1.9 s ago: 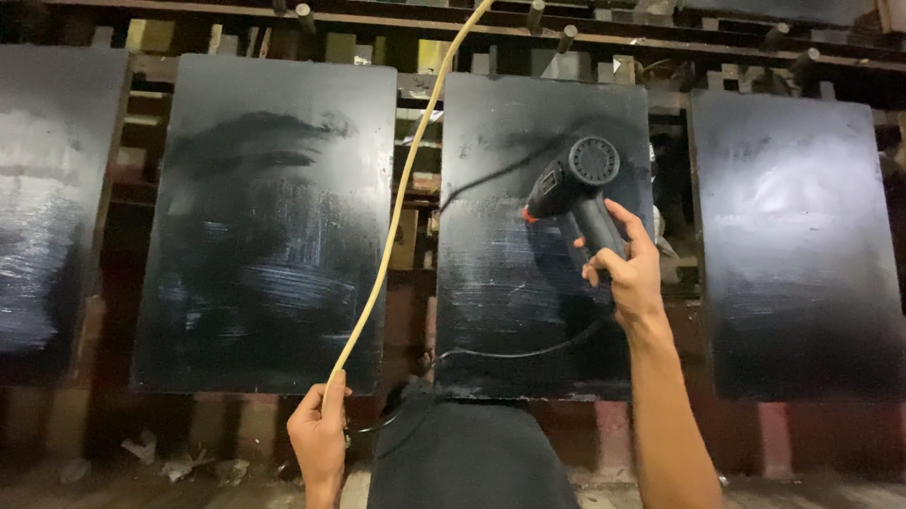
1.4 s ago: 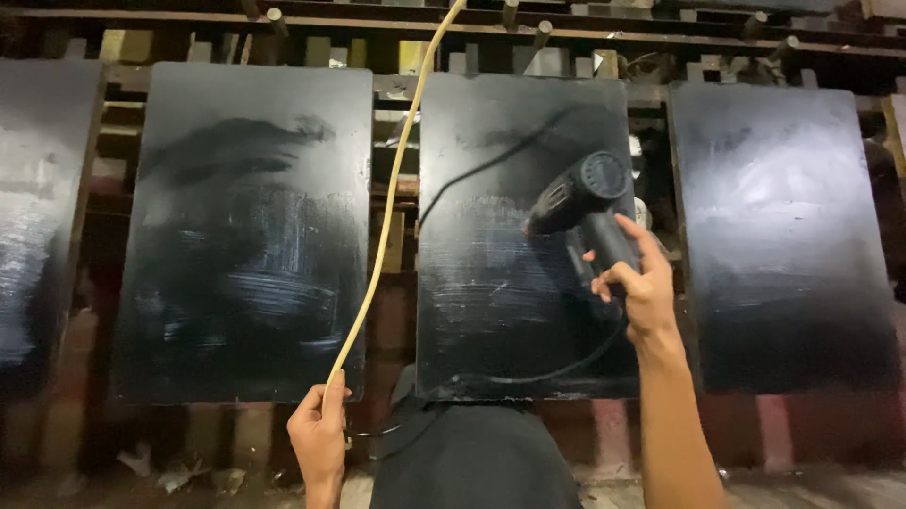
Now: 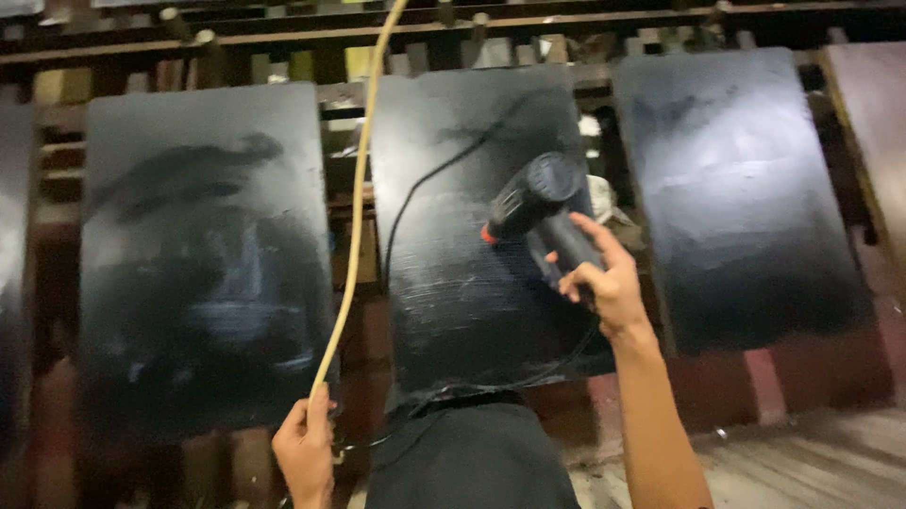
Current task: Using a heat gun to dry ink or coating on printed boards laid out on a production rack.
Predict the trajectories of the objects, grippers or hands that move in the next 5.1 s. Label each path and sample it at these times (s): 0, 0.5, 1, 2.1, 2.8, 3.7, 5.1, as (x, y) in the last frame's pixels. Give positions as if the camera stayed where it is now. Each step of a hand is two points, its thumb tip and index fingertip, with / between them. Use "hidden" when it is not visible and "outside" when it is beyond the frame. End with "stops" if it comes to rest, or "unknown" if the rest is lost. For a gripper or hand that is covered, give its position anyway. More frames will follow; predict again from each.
yellow extension cord: (360, 191) (357, 174) (355, 159) (351, 185) (316, 172) (87, 197) (22, 230)
right hand: (575, 277)/(576, 215) (603, 316)/(627, 258) (596, 354)/(601, 289) (580, 265)/(585, 209) (493, 246)/(493, 191) (71, 387)/(82, 316) (27, 468)/(59, 378)

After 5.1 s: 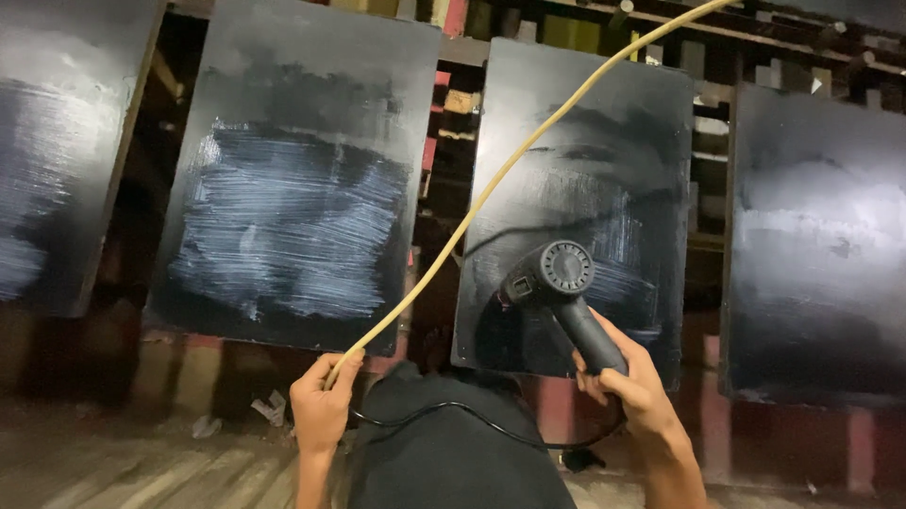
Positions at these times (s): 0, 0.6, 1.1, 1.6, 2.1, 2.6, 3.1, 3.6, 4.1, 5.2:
yellow extension cord: (517, 156) (521, 174) (510, 178) (514, 184) (518, 188) (517, 173) (524, 163) (526, 161) (522, 167) (510, 172)
left hand: (355, 356)/(361, 373) (374, 359)/(380, 373) (371, 357)/(377, 374) (386, 349)/(387, 373) (397, 342)/(399, 365) (393, 331)/(396, 357) (395, 330)/(398, 356) (393, 328)/(397, 357) (390, 333)/(395, 360) (381, 341)/(386, 367)
right hand: (596, 378)/(573, 302) (606, 400)/(587, 316) (576, 365)/(564, 285) (606, 430)/(577, 353) (639, 435)/(633, 357) (698, 437)/(714, 374) (699, 440)/(715, 379) (698, 434)/(709, 374) (668, 414)/(677, 346) (656, 351)/(663, 284)

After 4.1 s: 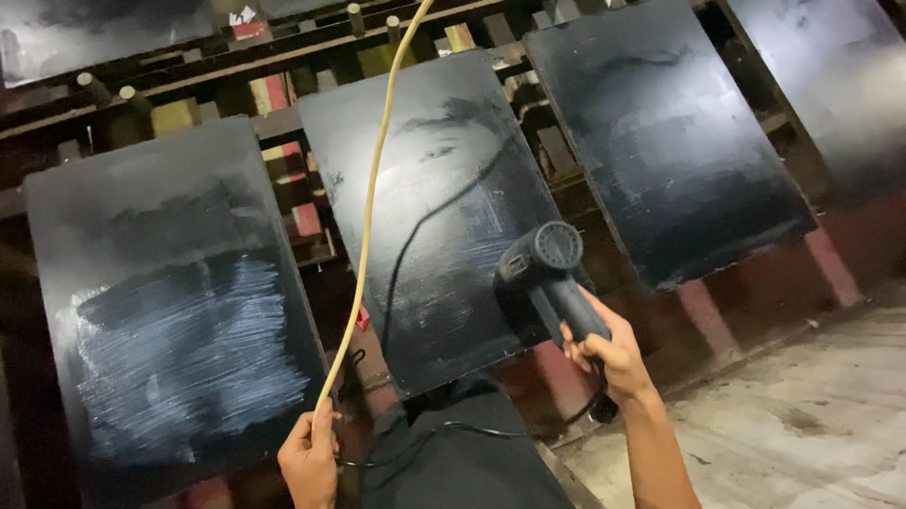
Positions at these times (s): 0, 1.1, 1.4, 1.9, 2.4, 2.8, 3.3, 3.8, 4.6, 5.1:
yellow extension cord: (371, 198) (360, 208) (360, 199) (374, 187) (384, 190) (405, 184) (384, 189) (380, 181) (381, 163) (384, 159)
left hand: (325, 404)/(342, 426) (319, 417)/(336, 437) (319, 415)/(337, 435) (340, 399)/(357, 416) (358, 387)/(375, 407) (374, 376)/(391, 397) (365, 388)/(384, 404) (360, 404)/(378, 420) stops
right hand: (582, 347)/(567, 283) (537, 301)/(521, 240) (542, 299)/(522, 241) (594, 299)/(577, 238) (613, 287)/(595, 224) (654, 336)/(634, 279) (624, 288)/(605, 231) (570, 265)/(545, 209) (557, 236)/(537, 184) (547, 218)/(527, 168)

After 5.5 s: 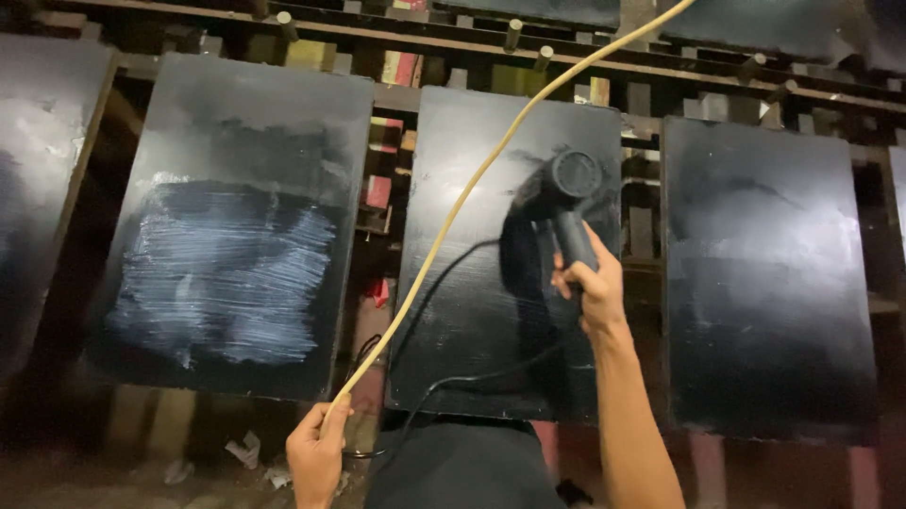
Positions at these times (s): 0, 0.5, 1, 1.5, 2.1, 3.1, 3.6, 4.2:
yellow extension cord: (473, 178) (452, 133) (387, 137) (204, 151) (149, 145) (158, 76) (166, 85) (167, 95)
left hand: (344, 401)/(354, 423) (282, 416)/(297, 427) (180, 404)/(199, 416) outside outside outside outside outside
right hand: (567, 274)/(568, 217) (502, 282)/(473, 227) (460, 281)/(442, 245) (188, 306)/(202, 245) (105, 249)/(129, 190) (152, 240)/(159, 231) (44, 234)/(73, 172) (64, 246)/(105, 186)

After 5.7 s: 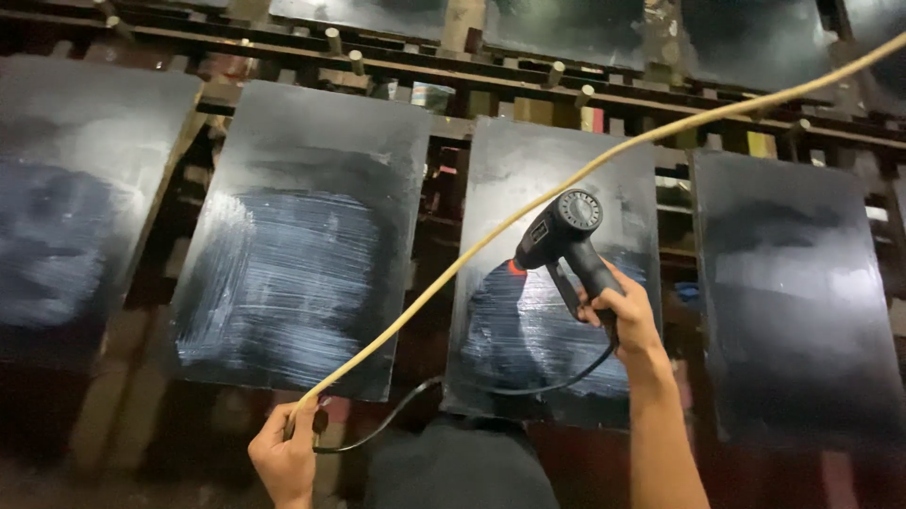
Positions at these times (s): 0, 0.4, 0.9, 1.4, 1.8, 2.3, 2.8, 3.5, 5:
yellow extension cord: (578, 177) (585, 172) (602, 159) (584, 165) (565, 195) (562, 194) (561, 201) (564, 198) (566, 192)
right hand: (587, 301)/(576, 254) (607, 309)/(602, 267) (612, 320)/(615, 283) (574, 337)/(557, 285) (562, 336)/(545, 283) (551, 316)/(539, 262) (555, 336)/(536, 277) (540, 340)/(524, 279) (606, 334)/(597, 280)

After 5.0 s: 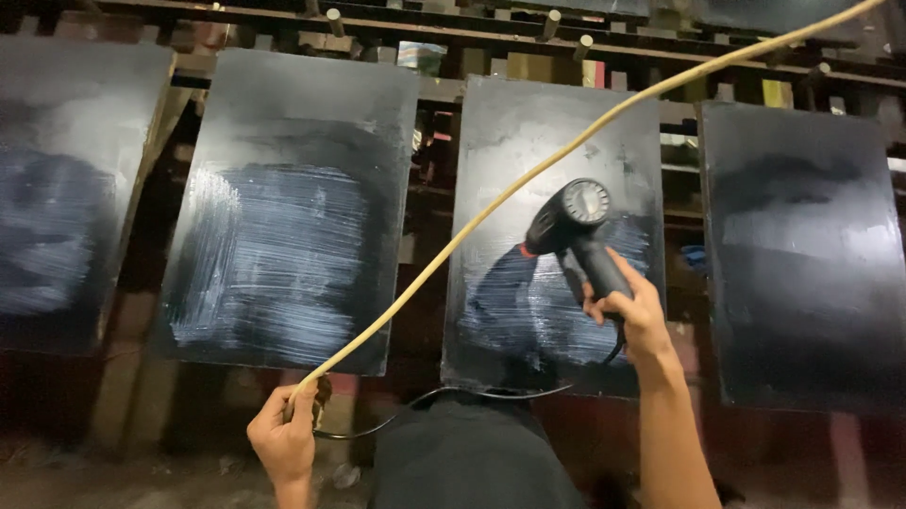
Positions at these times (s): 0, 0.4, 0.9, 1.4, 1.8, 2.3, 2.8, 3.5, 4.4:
yellow extension cord: (559, 153) (556, 156) (561, 156) (582, 160) (586, 159) (584, 168) (566, 190) (549, 200) (546, 203)
left hand: (310, 384)/(316, 399) (326, 385)/(334, 400) (358, 402)/(364, 416) (399, 411)/(405, 427) (411, 423)/(419, 437) (431, 417)/(436, 430) (436, 406)/(441, 426) (432, 401)/(437, 415) (434, 402)/(440, 416)
right hand: (601, 302)/(592, 246) (623, 306)/(621, 244) (636, 309)/(616, 245) (671, 297)/(648, 236) (709, 280)/(675, 221) (722, 273)/(690, 218) (738, 284)/(717, 222) (739, 303)/(712, 241) (753, 290)/(729, 229)

